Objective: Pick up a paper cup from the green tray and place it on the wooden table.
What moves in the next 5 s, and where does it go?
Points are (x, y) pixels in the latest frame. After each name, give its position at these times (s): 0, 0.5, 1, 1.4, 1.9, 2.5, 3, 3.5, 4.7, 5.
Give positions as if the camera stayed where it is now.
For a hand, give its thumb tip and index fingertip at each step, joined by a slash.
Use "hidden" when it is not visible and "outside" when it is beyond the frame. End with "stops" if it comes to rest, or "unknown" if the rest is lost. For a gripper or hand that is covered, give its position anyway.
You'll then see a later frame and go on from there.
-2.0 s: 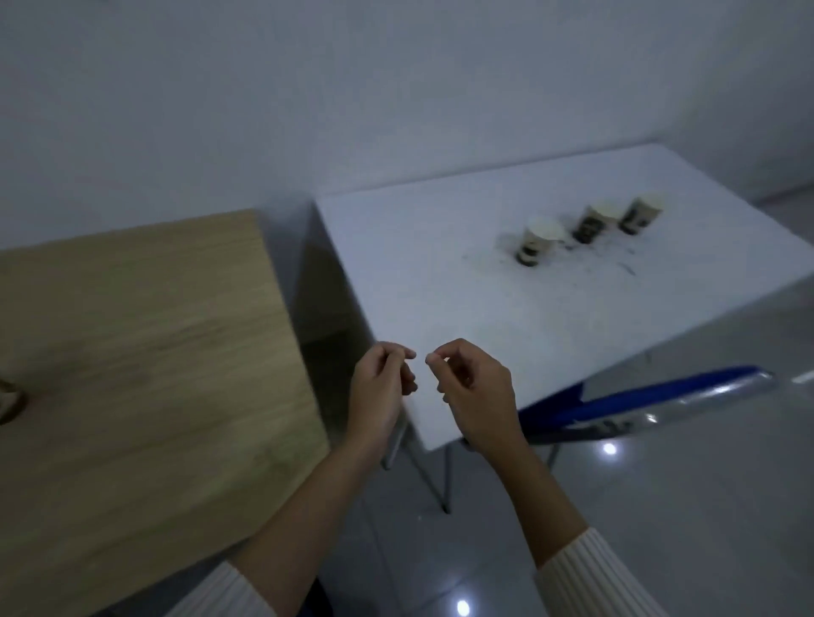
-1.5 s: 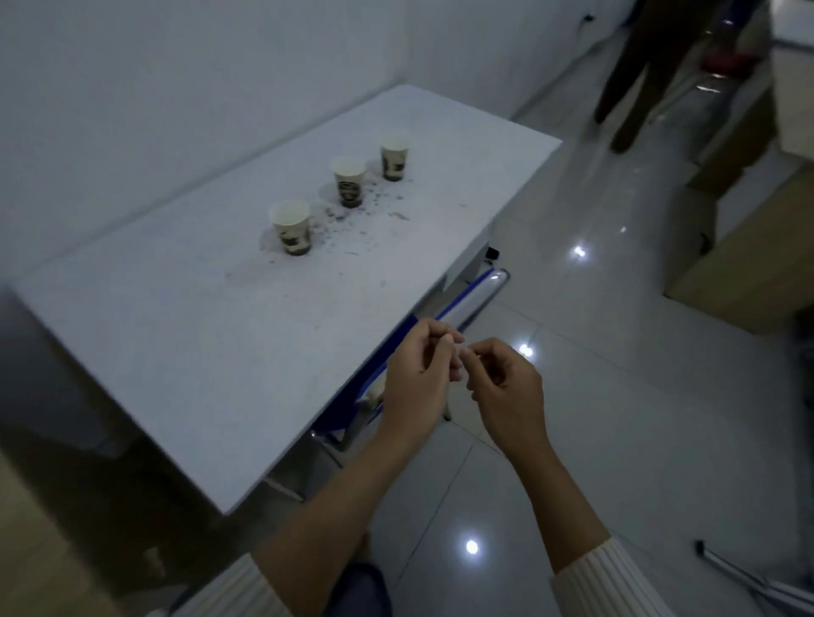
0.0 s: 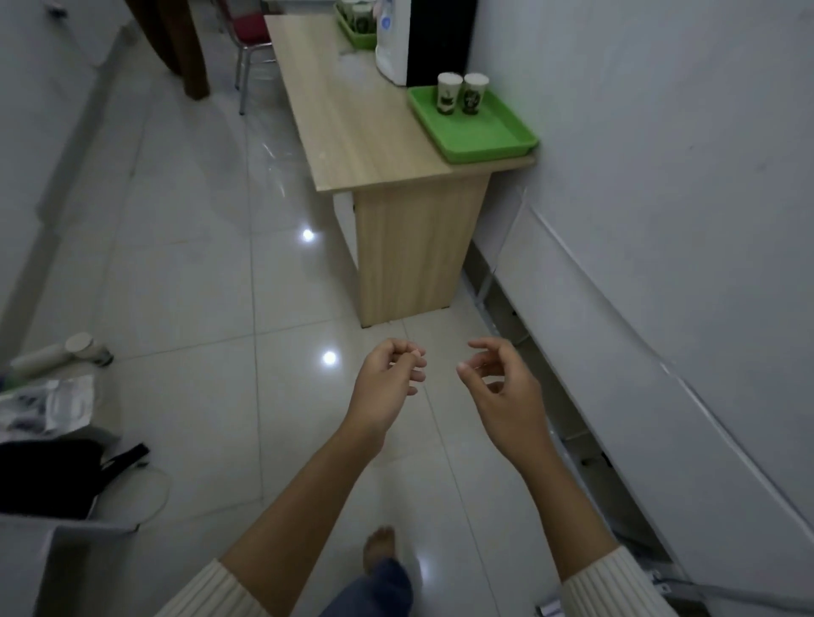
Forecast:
white paper cup with dark print: (448, 93) (448, 93) (448, 93) (448, 93) (448, 93) (435, 63) (386, 87) (316, 177) outside outside
left hand: (411, 351)/(424, 352) (448, 182)/(456, 180) (459, 110)/(464, 110) (449, 91)/(454, 97) (438, 92)/(444, 104) (425, 78)/(434, 81) (379, 89)/(384, 87) (311, 185)/(309, 179) outside outside
right hand: (460, 364)/(467, 345) (476, 191)/(480, 174) (471, 116)/(476, 100) (456, 84)/(468, 62) (444, 88)/(446, 64) (434, 62)/(428, 37) (395, 80)/(375, 47) (338, 175)/(291, 138) outside unknown

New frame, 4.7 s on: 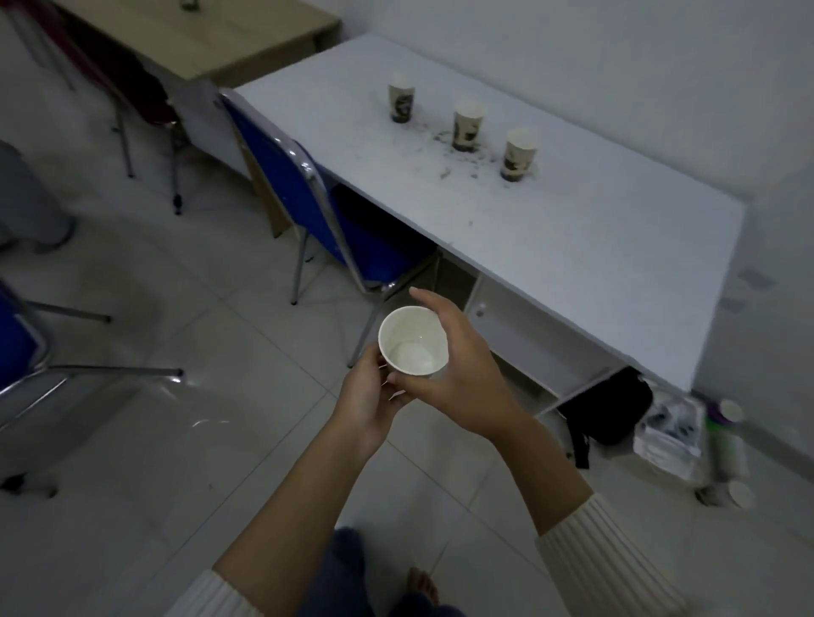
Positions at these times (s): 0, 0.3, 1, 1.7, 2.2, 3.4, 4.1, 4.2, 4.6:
white paper cup with dark print: (413, 345) (302, 249) (150, 109) outside outside outside stops
left hand: (392, 339)/(412, 333) (284, 247)/(305, 244) (135, 111)/(155, 114) (62, 3)/(83, 6) outside outside outside outside outside
right hand: (387, 377)/(410, 291) (270, 267)/(285, 194) (115, 108)/(128, 53) outside outside outside outside outside outside

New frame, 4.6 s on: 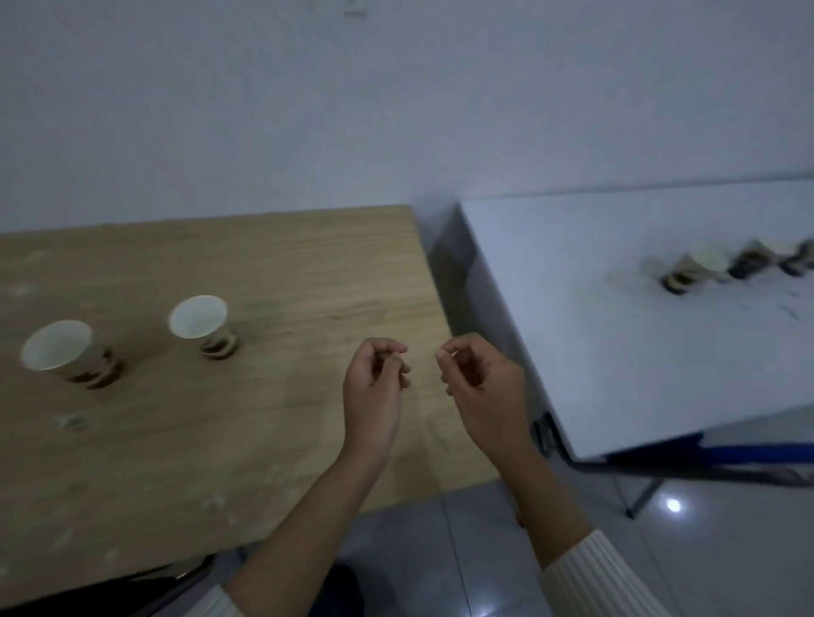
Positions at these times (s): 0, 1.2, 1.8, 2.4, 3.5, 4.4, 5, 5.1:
left hand: (393, 357)/(407, 351) outside outside outside outside outside outside outside
right hand: (439, 353)/(439, 361) outside outside outside outside outside outside outside

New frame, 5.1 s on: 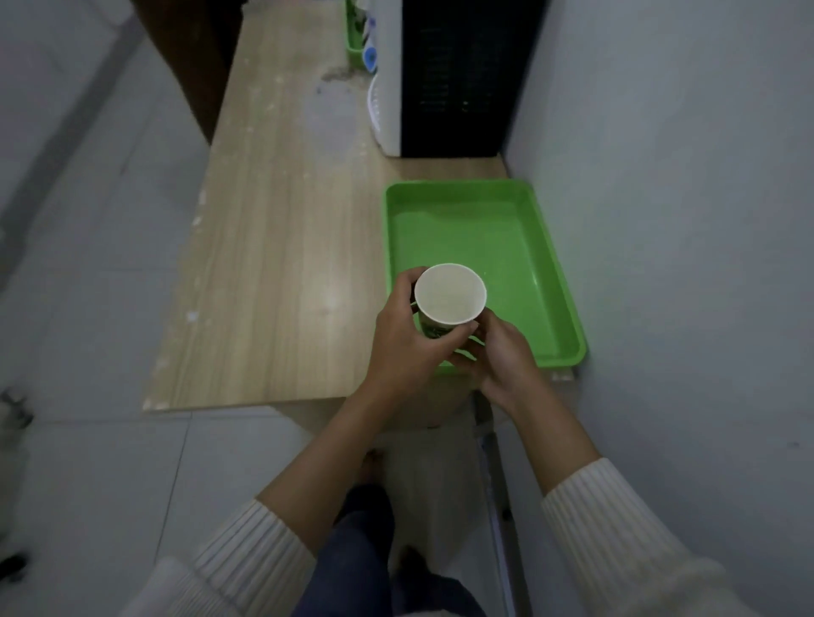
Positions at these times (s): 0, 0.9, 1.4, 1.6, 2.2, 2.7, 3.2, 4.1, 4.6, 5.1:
white paper cup with dark print: (449, 300) outside hidden hidden hidden hidden hidden hidden hidden hidden
left hand: (474, 325)/(436, 278) outside unknown
right hand: (467, 306)/(449, 304) outside unknown

